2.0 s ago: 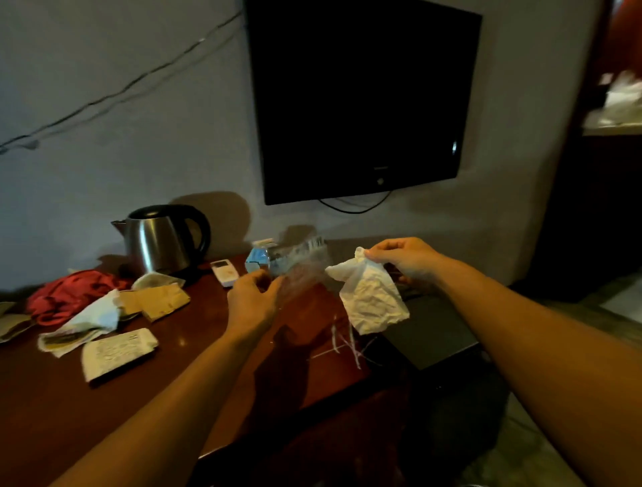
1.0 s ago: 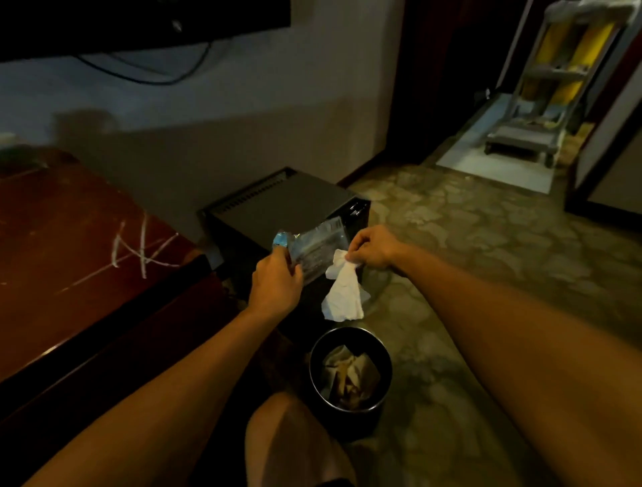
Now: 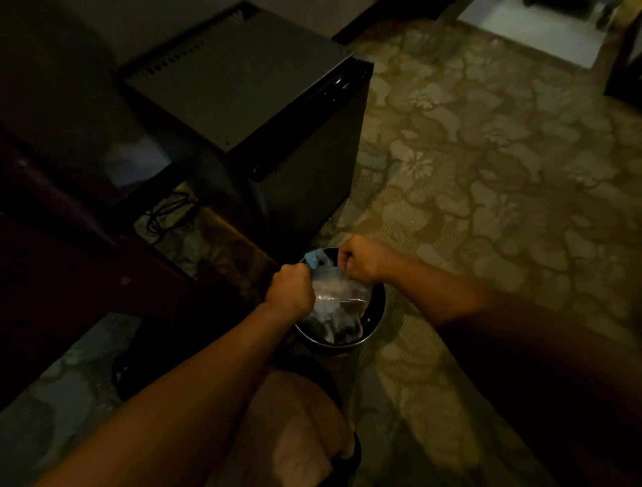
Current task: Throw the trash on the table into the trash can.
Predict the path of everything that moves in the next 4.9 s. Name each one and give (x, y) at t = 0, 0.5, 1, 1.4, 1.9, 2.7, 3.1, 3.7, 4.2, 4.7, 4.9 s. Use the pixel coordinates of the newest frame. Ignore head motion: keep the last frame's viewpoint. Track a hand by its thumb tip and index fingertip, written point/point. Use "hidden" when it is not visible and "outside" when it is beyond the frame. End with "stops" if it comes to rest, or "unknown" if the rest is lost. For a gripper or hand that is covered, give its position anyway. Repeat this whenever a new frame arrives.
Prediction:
clear plastic bag with blue label: (334, 289) (331, 304) stops
left hand: (308, 285)/(304, 279) (291, 264)/(281, 242) (285, 191)/(266, 126) (96, 74)/outside unknown
right hand: (347, 269)/(340, 266) (353, 251)/(346, 235) (321, 164)/(318, 107) (104, 27)/outside unknown

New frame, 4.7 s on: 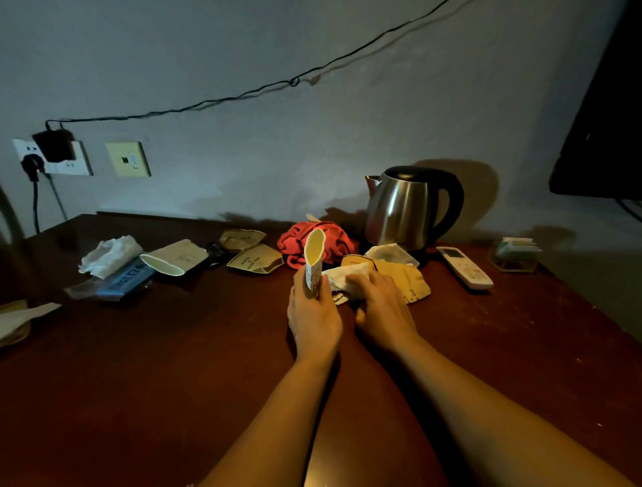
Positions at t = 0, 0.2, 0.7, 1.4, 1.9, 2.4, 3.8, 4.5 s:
flattened white printed paper cup: (314, 260) (317, 260) (323, 261) (353, 270) (463, 284) outside outside outside
long stained white tissue: (344, 277) (348, 286) (387, 282) (470, 316) outside outside outside outside
left hand: (322, 276)/(310, 263) (327, 276)/(315, 263) (336, 280)/(323, 268) (373, 296)/(356, 285) (487, 315)/(457, 285) outside outside outside
right hand: (361, 304)/(349, 277) (363, 300)/(356, 288) (410, 266)/(408, 268) (495, 295)/(490, 289) outside outside outside outside

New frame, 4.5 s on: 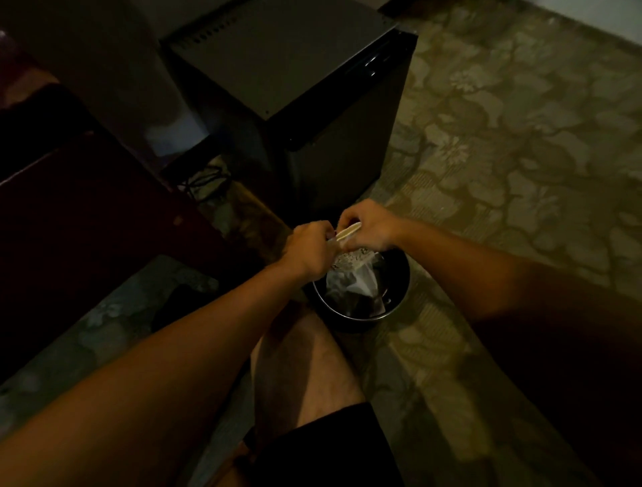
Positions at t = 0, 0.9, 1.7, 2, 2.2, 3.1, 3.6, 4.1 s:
flattened white printed paper cup: (349, 248) (386, 286) hidden hidden hidden hidden hidden hidden
left hand: (341, 242)/(333, 241) (299, 196)/(285, 145) outside unknown
right hand: (341, 250)/(338, 236) (359, 178)/(338, 136) outside unknown

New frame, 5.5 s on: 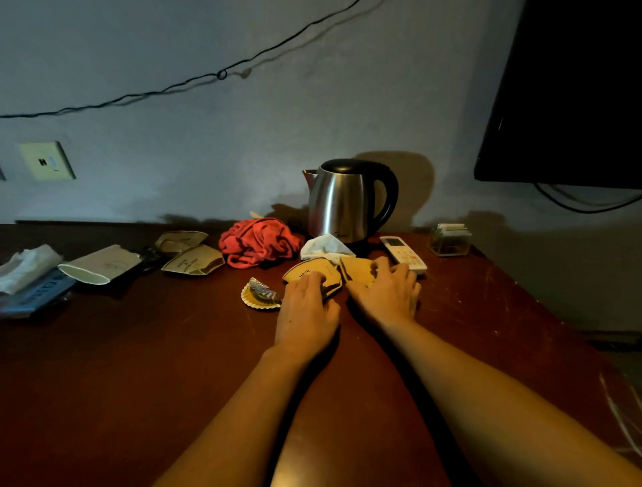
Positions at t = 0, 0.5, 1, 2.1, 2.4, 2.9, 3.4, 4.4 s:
flattened brown paper cup: (313, 275) (308, 251) (263, 260) (350, 302) (402, 312) (579, 334) outside outside
second flattened brown paper cup: (360, 271) (314, 291) (315, 278) (446, 301) (538, 310) outside outside outside
left hand: (330, 295)/(325, 273) (309, 254)/(297, 244) (259, 252)/(257, 255) (344, 295)/(345, 273) (407, 292)/(409, 282) (604, 332)/(597, 327) outside outside
right hand: (349, 277)/(376, 263) (333, 229)/(303, 254) (311, 262)/(345, 267) (459, 302)/(443, 275) (561, 311)/(538, 288) outside outside outside

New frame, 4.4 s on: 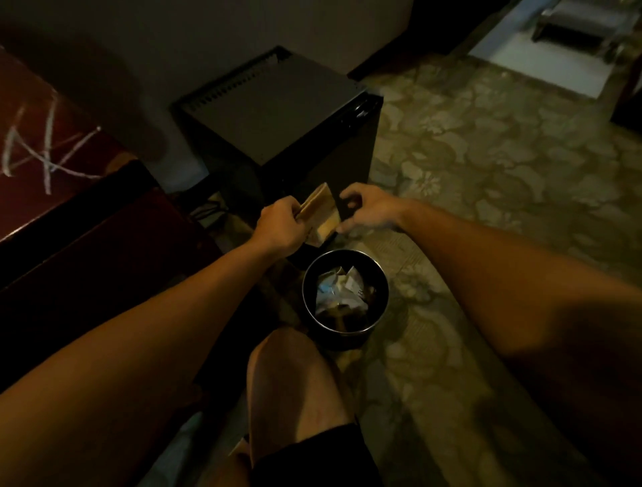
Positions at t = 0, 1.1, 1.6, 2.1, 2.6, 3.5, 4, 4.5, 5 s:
left hand: (303, 221)/(305, 218) (289, 242)/(295, 228) (311, 198)/(299, 167) (197, 129)/(154, 52) outside outside outside outside unknown
right hand: (340, 230)/(336, 202) (339, 252)/(341, 251) (334, 186)/(335, 147) (217, 118)/(191, 22) outside outside outside outside unknown

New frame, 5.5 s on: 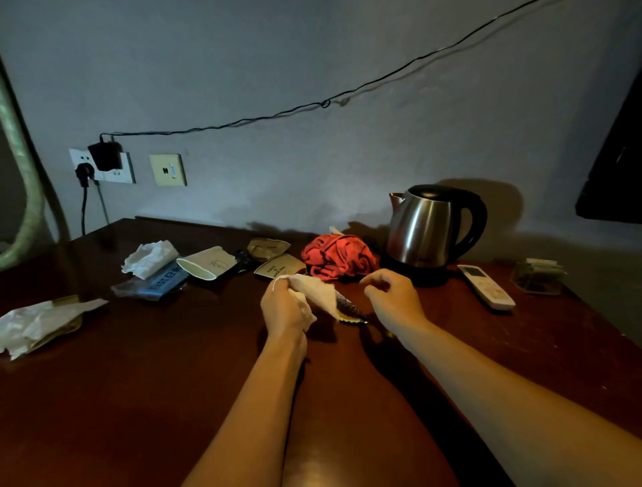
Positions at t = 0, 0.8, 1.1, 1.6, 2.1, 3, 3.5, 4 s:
folded white tissue: (313, 296) (322, 318) (335, 311) (369, 327) (504, 373) outside hidden outside
fluted foil tart cup: (348, 310) (344, 306) (356, 296) (419, 305) (592, 353) outside outside outside
left hand: (286, 283)/(301, 281) (303, 296)/(307, 287) (316, 288)/(312, 286) (337, 322)/(340, 318) (466, 370)/(452, 346) outside outside outside
right hand: (366, 286)/(358, 284) (363, 308)/(356, 303) (375, 297)/(371, 298) (435, 306)/(445, 299) (608, 355)/(624, 345) outside outside outside

